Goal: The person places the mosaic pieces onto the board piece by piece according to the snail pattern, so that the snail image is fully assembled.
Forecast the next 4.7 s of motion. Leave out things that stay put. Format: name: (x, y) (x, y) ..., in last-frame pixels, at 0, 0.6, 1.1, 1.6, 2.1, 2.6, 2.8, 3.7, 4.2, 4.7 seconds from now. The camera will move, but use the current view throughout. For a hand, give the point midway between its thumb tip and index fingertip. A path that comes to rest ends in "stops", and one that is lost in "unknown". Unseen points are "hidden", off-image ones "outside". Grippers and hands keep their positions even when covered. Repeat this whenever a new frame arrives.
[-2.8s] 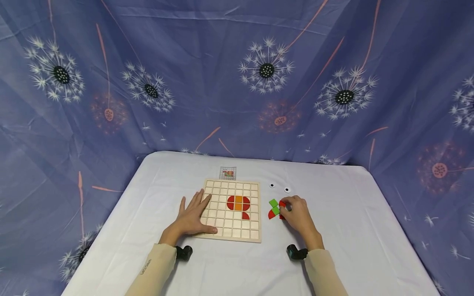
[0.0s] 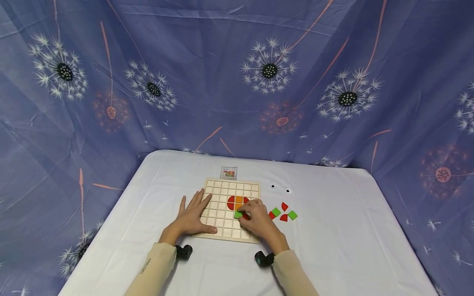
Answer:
green square tile: (293, 215) (293, 215) (293, 215) (293, 215) (293, 215) (293, 215) (293, 215) (289, 212) (278, 208) (261, 208)
right hand: (239, 217) (238, 218) (240, 216) (261, 209) (284, 210) (295, 214) (295, 215) (290, 214) (277, 211) (260, 209)

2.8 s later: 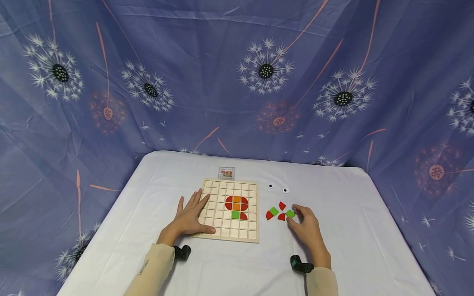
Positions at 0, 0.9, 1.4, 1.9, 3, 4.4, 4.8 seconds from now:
green square tile: (290, 214) (287, 211) (276, 207) (259, 207) (233, 213) (228, 214) (227, 214)
right hand: (292, 214) (288, 213) (275, 210) (258, 209) (232, 215) (227, 216) (243, 215)

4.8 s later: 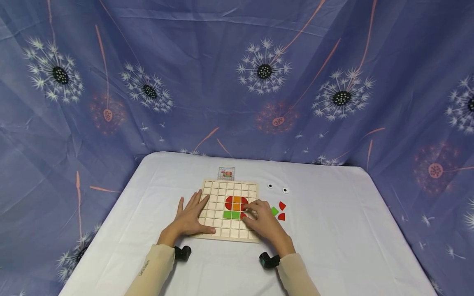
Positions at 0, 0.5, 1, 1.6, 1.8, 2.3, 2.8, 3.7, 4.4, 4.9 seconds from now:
red quarter-circle tile: (281, 216) (281, 216) (281, 216) (280, 215) (281, 214) (282, 214) (273, 209) (239, 212) (219, 213) (218, 213)
right hand: (243, 216) (270, 215) (282, 217) (282, 217) (282, 218) (283, 217) (273, 212) (237, 214) (219, 215) (219, 216)

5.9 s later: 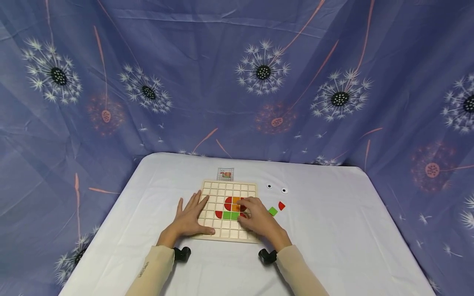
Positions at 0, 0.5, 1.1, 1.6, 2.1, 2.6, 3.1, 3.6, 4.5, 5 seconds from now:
green square tile: (273, 211) (273, 211) (273, 211) (271, 211) (263, 206) (246, 204) (236, 203) (228, 204) (221, 207) (219, 207)
right hand: (237, 212) (258, 210) (275, 212) (272, 214) (262, 209) (246, 207) (236, 206) (226, 207) (218, 210) (218, 208)

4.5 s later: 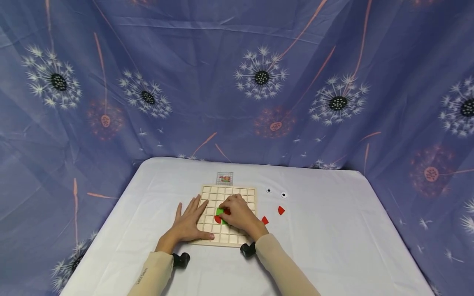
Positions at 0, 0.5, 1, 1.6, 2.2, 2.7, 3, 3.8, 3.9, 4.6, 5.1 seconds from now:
red quarter-circle tile: (281, 210) (281, 210) (281, 210) (281, 210) (281, 211) (281, 212) (282, 215) (277, 214) (275, 213) (266, 210) (258, 208)
right hand: (217, 214) (217, 213) (217, 212) (228, 212) (266, 210) (285, 213) (284, 216) (277, 218) (275, 217) (267, 213) (257, 211)

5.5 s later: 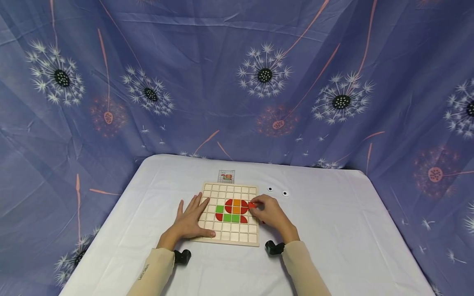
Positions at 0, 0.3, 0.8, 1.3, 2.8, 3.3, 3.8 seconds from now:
red quarter-circle tile: (252, 205) (243, 205) (230, 202) (221, 200) stops
right hand: (251, 208) (241, 208) (225, 206) (219, 203) (248, 209) (264, 220) (265, 221)

